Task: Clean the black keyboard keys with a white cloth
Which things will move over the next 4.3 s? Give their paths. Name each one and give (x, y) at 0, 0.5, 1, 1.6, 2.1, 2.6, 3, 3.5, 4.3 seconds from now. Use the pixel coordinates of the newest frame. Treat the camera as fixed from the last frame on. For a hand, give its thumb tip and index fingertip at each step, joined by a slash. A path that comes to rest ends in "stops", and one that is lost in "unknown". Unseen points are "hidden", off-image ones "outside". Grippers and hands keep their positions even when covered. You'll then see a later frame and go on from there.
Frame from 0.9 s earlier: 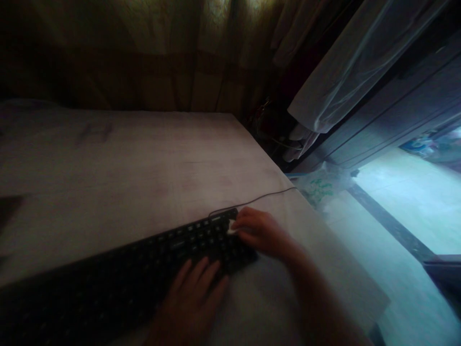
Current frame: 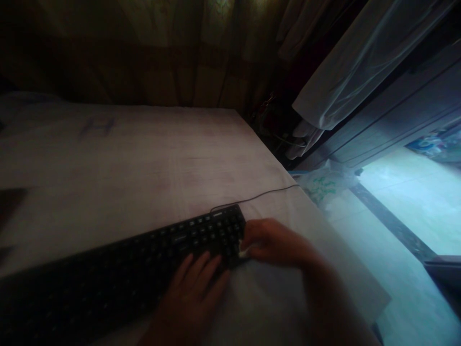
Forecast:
small white cloth: (242, 249) (244, 252) (233, 221) (229, 227) (233, 244) (238, 263) (223, 215) (222, 234) (228, 250)
right hand: (253, 249)/(240, 255) (256, 252)/(242, 261) (241, 223)/(231, 222) (238, 232)/(226, 232) (245, 247)/(231, 252) (251, 263)/(239, 275) (231, 220)/(220, 215) (231, 239)/(220, 239) (230, 242)/(228, 241)

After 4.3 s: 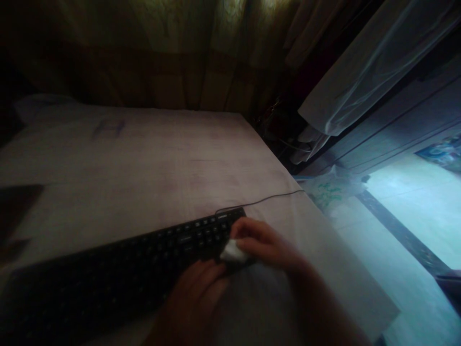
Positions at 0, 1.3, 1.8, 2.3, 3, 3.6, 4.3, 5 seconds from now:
small white cloth: (233, 252) (200, 262) (216, 220) (217, 235) (197, 301) (156, 344) outside outside
left hand: (214, 297)/(226, 281) (202, 261)/(202, 273) (208, 283)/(218, 277) (208, 281)/(217, 276) (181, 295)/(183, 295) (136, 338)/(145, 315) outside/(151, 335) outside
right hand: (235, 244)/(234, 243) (207, 277)/(202, 283) (222, 221)/(217, 223) (224, 237)/(219, 242) (190, 315)/(189, 275) outside/(160, 313) outside outside

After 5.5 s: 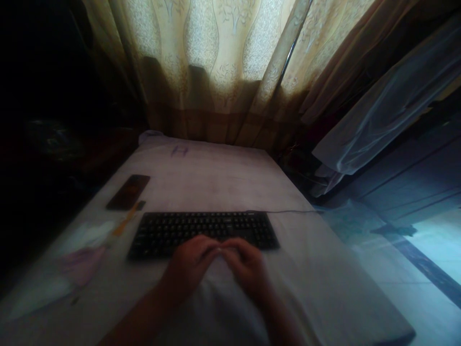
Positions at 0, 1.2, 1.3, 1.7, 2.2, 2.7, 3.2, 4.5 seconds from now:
small white cloth: (220, 250) (253, 239) (253, 237) (252, 223) (248, 213) (250, 220) (253, 231) (232, 213)
left hand: (218, 252)/(222, 252) (254, 240)/(254, 243) (252, 237)/(252, 244) (245, 226)/(242, 238) (237, 255)/(236, 228) (237, 249)/(237, 228) (236, 250)/(237, 227) (183, 209)/(180, 216)
right hand: (223, 249)/(219, 249) (257, 240)/(253, 241) (256, 239)/(253, 239) (257, 224)/(253, 223) (252, 214)/(248, 214) (253, 221)/(250, 222) (257, 233)/(253, 235) (237, 214)/(235, 217)

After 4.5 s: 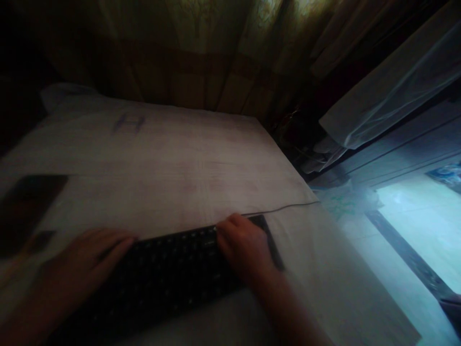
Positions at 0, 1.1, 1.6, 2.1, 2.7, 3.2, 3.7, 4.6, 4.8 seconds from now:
small white cloth: (216, 229) (229, 236) (224, 229) (225, 236) (228, 247) (229, 252) (232, 223) (233, 234) (236, 239)
right hand: (223, 231)/(221, 236) (237, 240)/(230, 242) (230, 234)/(226, 238) (233, 243)/(225, 246) (236, 254)/(228, 257) (239, 259)/(228, 262) (237, 226)/(232, 227) (240, 242)/(234, 242) (242, 247)/(234, 248)

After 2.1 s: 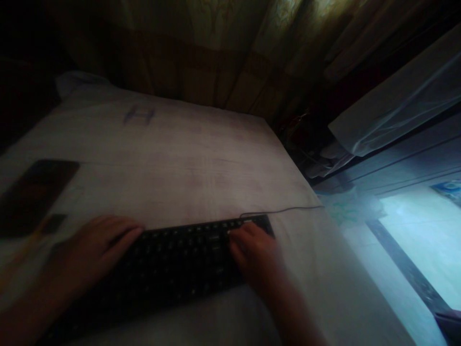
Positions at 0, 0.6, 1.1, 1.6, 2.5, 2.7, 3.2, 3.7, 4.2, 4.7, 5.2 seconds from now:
small white cloth: (229, 233) (231, 243) (232, 247) (236, 220) (237, 231) (239, 236) (240, 244) (242, 249) (252, 231) (247, 235) (249, 246)
left hand: (137, 231)/(140, 232) (137, 231)/(140, 230) (137, 231)/(140, 231) (137, 231)/(139, 231) (138, 231)/(140, 231) (139, 231)/(140, 231) (137, 231)/(140, 230) (139, 231)/(140, 230) (138, 233)/(140, 230) (162, 254)/(163, 230) (165, 249)/(163, 229)
right hand: (237, 239)/(229, 242) (239, 250)/(230, 253) (242, 255)/(231, 257) (241, 224)/(236, 224) (244, 239)/(237, 239) (245, 244)/(237, 244) (248, 251)/(239, 253) (249, 257)/(239, 257) (261, 236)/(252, 235) (254, 243)/(245, 242) (258, 252)/(248, 251)

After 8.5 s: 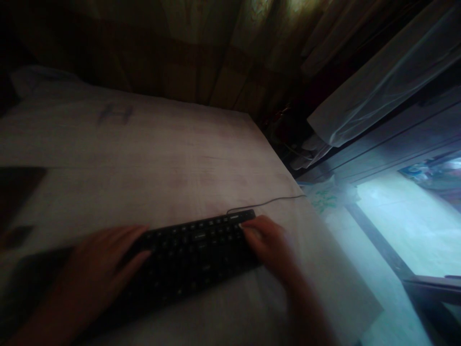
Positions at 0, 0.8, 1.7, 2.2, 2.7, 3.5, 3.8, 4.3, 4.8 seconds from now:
small white cloth: (241, 226) (246, 249) (244, 222) (247, 229) (249, 235) (261, 242) (264, 246) (266, 249) (273, 228)
left hand: (144, 251)/(145, 233) (145, 250)/(146, 232) (185, 297)/(183, 245) (185, 294)/(183, 243) stops
right hand: (248, 229)/(240, 229) (254, 251)/(245, 252) (251, 227)/(243, 224) (252, 233)/(245, 230) (255, 240)/(246, 237) (257, 240)/(253, 241) (260, 243)/(255, 245) (261, 249)/(256, 253) (268, 222)/(264, 226)

